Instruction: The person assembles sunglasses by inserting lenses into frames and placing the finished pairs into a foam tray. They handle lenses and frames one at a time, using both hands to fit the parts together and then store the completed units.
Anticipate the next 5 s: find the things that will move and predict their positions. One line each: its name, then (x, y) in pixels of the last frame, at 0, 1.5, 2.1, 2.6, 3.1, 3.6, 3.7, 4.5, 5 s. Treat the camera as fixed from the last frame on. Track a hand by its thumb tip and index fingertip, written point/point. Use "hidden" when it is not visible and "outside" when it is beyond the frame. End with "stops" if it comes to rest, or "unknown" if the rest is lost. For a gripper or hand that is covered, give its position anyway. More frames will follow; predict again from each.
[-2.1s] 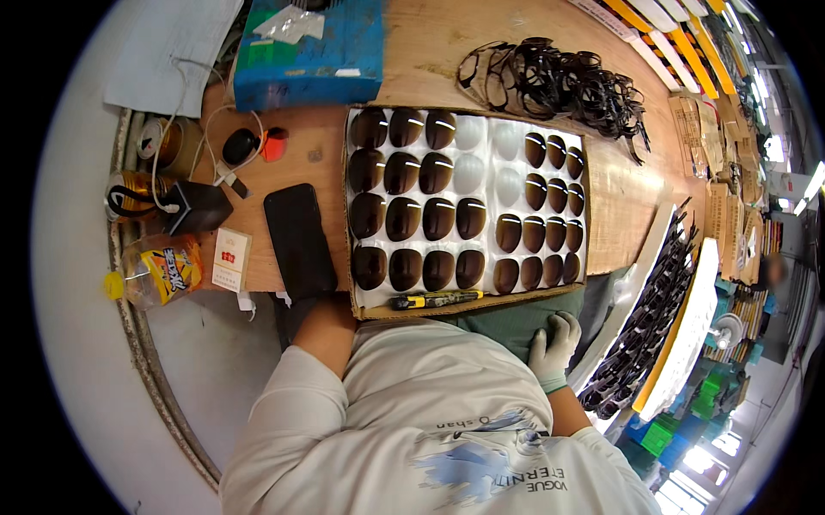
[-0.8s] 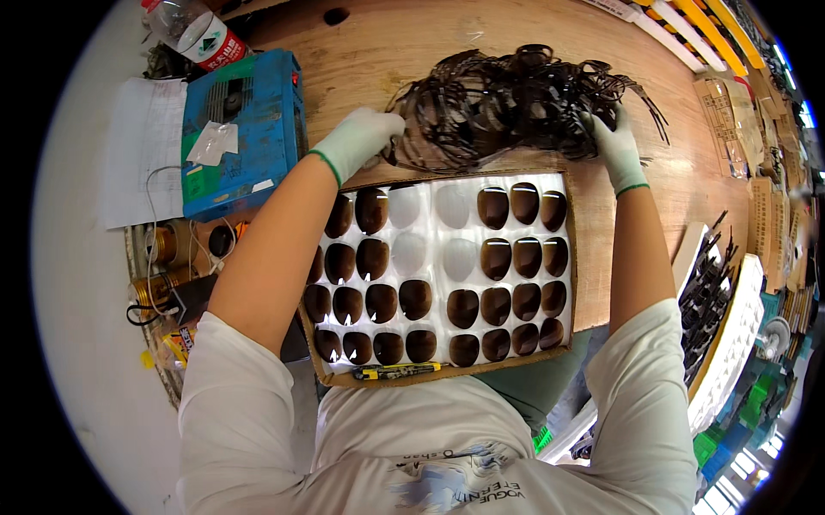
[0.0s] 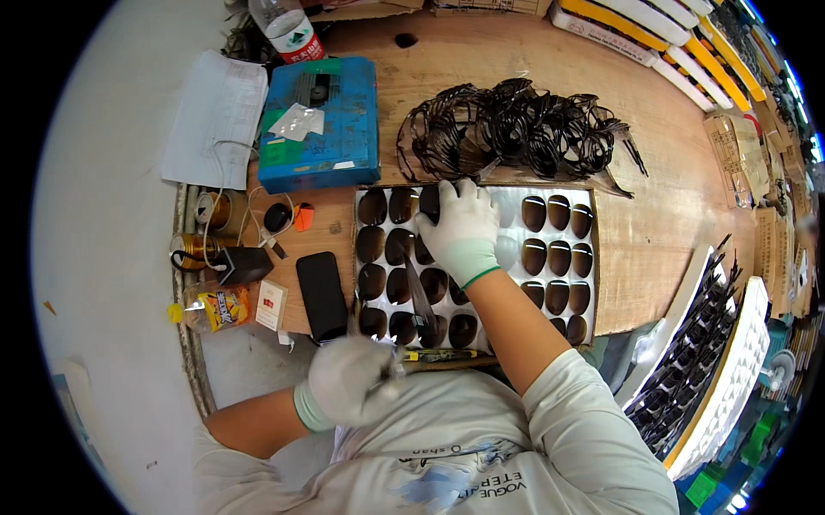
dark sunglasses frame: (410, 322) (433, 379) (445, 386) (492, 372) (572, 370) (544, 367) (513, 362) (438, 381) (446, 386)
brown tinted lens: (431, 201) (435, 392) (445, 394) (495, 378) (577, 381) hidden hidden hidden hidden
brown tinted lens: (534, 212) (534, 212) (534, 212) (534, 212) (524, 202) (516, 369) (498, 365) (441, 381) (448, 386)
left hand: (402, 378)/(394, 360) (411, 406)/(421, 387) (419, 402)/(430, 389) (479, 401)/(478, 375) (529, 218)/(513, 186) (504, 366)/(504, 347) (487, 364)/(484, 343) (416, 380)/(427, 374) (430, 406)/(434, 395)
right hand: (426, 215)/(448, 191) (463, 381)/(447, 391) (449, 410)/(460, 407) (493, 393)/(513, 352) (578, 388)/(575, 366) (546, 386)/(547, 359) (510, 384)/(512, 356) (455, 407)/(447, 404) (462, 405)/(458, 402)

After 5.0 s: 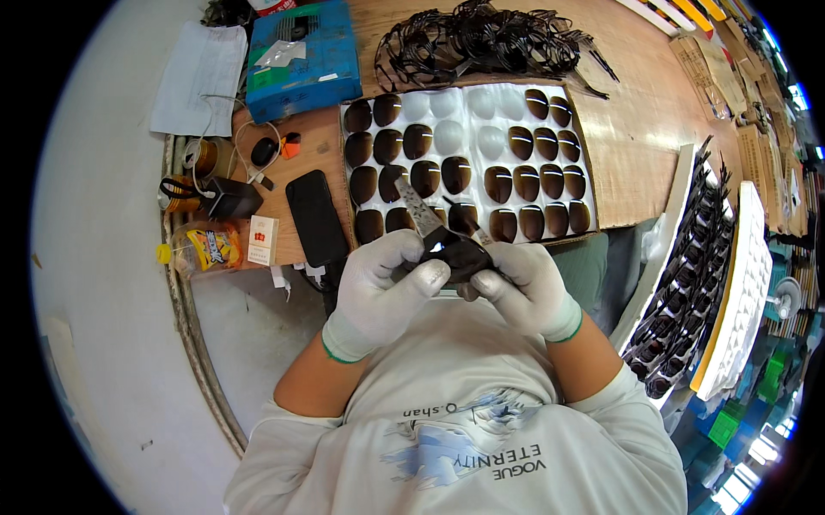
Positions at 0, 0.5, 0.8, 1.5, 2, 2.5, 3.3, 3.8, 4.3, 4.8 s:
dark sunglasses frame: (454, 250) (487, 233) (573, 205) (613, 187) stops
dark sunglasses frame: hidden hidden hidden (405, 51) (380, 125) (469, 198) (475, 241) (471, 244) (467, 257) (488, 287)
brown tinted lens: (456, 254) (487, 238) hidden hidden hidden hidden hidden hidden hidden hidden
brown tinted lens: (387, 109) (387, 109) (387, 109) (387, 109) (396, 169) (441, 412) (500, 254) (477, 247) (471, 261) (493, 293)
left hand: (440, 272)/(442, 264) (477, 257)/(469, 239) (472, 126)/(462, 110) (395, 48)/(381, 44) (389, 157)/(388, 142) (466, 256)/(472, 236) (458, 278)/(472, 263) (463, 278)/(468, 264) (457, 287)/(457, 279) (459, 313)/(459, 312)
right hand: (476, 277)/(470, 280) (498, 276)/(490, 253) (579, 230)/(575, 206) (438, 142)/(440, 120) (393, 135)/(401, 123) (482, 459)/(479, 433) (514, 255)/(508, 228) (499, 233)/(484, 229) (493, 245)/(476, 271) (514, 290)/(506, 305)

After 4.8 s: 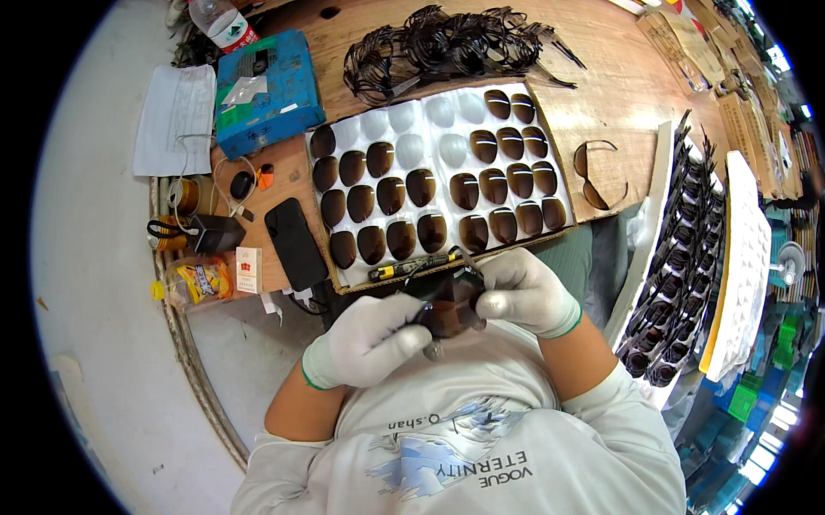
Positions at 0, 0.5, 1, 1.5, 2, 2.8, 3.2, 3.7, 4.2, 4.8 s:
dark sunglasses frame: (451, 299) (447, 278) (482, 254) (574, 219) (582, 218) (427, 269) (427, 273) (428, 287) (468, 261) (493, 239)
brown tinted lens: (451, 305) (449, 280) (488, 253) (587, 226) (587, 249) hidden hidden hidden hidden hidden
brown tinted lens: (498, 104) (498, 104) (498, 104) (488, 137) (475, 181) (431, 273) (431, 278) (433, 293) (471, 266) hidden
left hand: (422, 327)/(427, 326) (431, 307)/(430, 306) (482, 283)/(479, 251) (522, 112)/(503, 88) (496, 185)/(486, 177) (407, 277)/(407, 272) (412, 281)/(410, 275) (424, 284)/(417, 292) (454, 295)/(457, 271) (437, 288)/(434, 257)
right hand: (475, 300)/(474, 314) (469, 273)/(467, 301) (497, 275)/(500, 241) (584, 256)/(586, 232) (558, 267)/(574, 212) (452, 294)/(439, 297) (447, 312)/(441, 302) (449, 326)/(440, 304) (477, 302)/(480, 296) (521, 258)/(514, 229)

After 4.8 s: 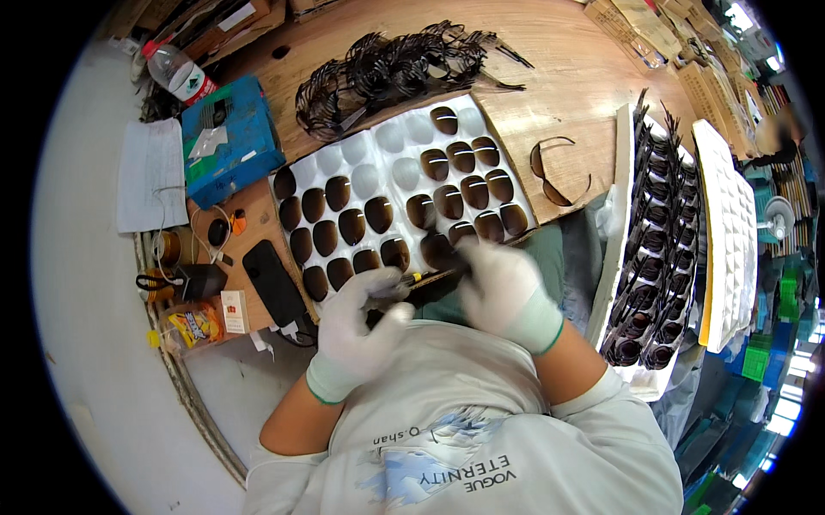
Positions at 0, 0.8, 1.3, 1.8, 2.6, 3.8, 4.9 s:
dark sunglasses frame: (451, 255) (532, 176) (539, 175) stops
dark sunglasses frame: hidden hidden (327, 114) (251, 132) (366, 269) (396, 280) (448, 243)
brown tinted lens: (285, 183) (285, 183) (285, 183) (336, 205) (444, 251) (397, 284) (453, 240)
left hand: (399, 310)/(393, 280) (355, 287)/(354, 270) (322, 134)/(329, 123) (232, 118)/(247, 109) (352, 325)/(361, 304) (381, 315)/(386, 309) (453, 273)/(443, 246)
right hand: (481, 269)/(471, 242) (530, 189)/(539, 181) (530, 192)/(538, 167) (301, 200)/(302, 180) (462, 263)/(448, 248) (414, 263)/(412, 291) (462, 255)/(474, 209)

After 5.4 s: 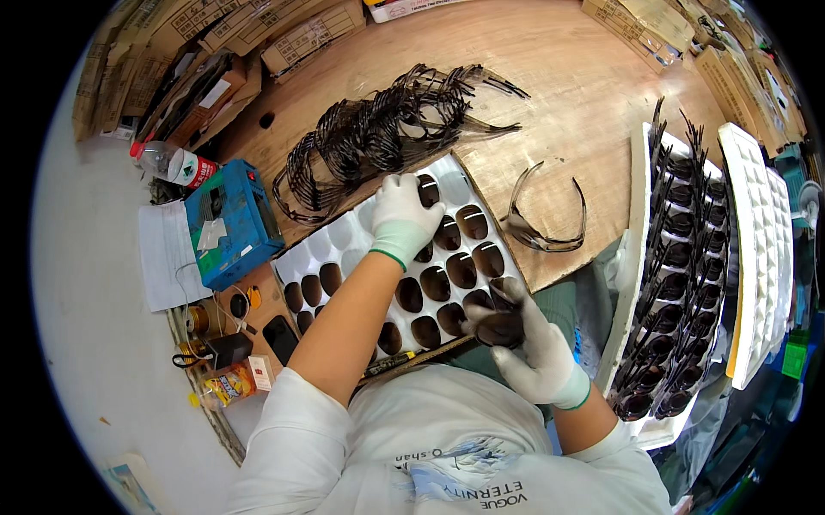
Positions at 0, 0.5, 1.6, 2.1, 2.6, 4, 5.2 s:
dark sunglasses frame: (521, 228) (521, 228) (521, 228) (521, 228) (521, 228) (521, 228) (515, 206)
dark sunglasses frame: (531, 237) (531, 237) (531, 237) (531, 237) (531, 237) (531, 237) (521, 211)
dark sunglasses frame: (500, 318) (503, 291) (384, 399) (377, 393) (384, 399) (379, 408) (526, 212)
brown tinted lens: (427, 191) (414, 218) (391, 398) (389, 393) (392, 397) (381, 407) hidden
left hand: (440, 205)/(410, 176) (415, 231)/(398, 219) (367, 404)/(372, 395) (371, 411)/(372, 400) (379, 415)/(375, 404) (377, 435)/(380, 408) (406, 359)/(414, 337)
right hand: (501, 348)/(503, 284) (490, 351)/(483, 317) (407, 427)/(409, 427) (401, 416)/(397, 398) (398, 411)/(393, 395) (401, 439)/(394, 415) (538, 227)/(536, 213)

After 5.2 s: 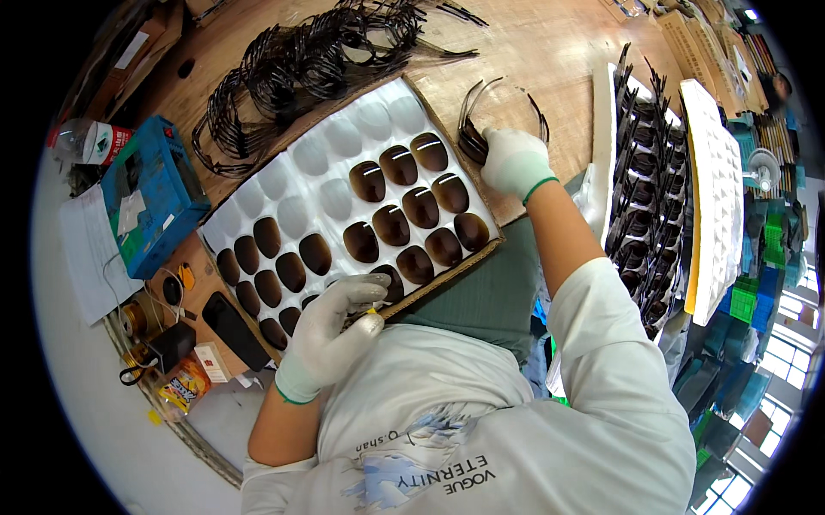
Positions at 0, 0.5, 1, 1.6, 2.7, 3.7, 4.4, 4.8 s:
dark sunglasses frame: (470, 139) (473, 136) (477, 130) (593, 393) hidden hidden hidden hidden
dark sunglasses frame: (477, 144) (479, 143) (486, 142) (596, 394) hidden hidden hidden hidden
dark sunglasses frame: (483, 145) (480, 144) (471, 138) (573, 383) hidden hidden hidden hidden
left hand: (374, 324)/(378, 296) (365, 331)/(378, 306) (371, 331)/(375, 306) (489, 351)/(491, 333) (458, 359)/(462, 335) (341, 323)/(345, 299) (345, 324)/(352, 299) (336, 312)/(343, 290)
right hand: (498, 162)/(493, 147) (465, 158)/(487, 142) (480, 165)/(481, 153) (574, 391)/(580, 382) (570, 359)/(632, 345) (380, 12)/(418, 14) (356, 17)/outside (394, 19)/outside

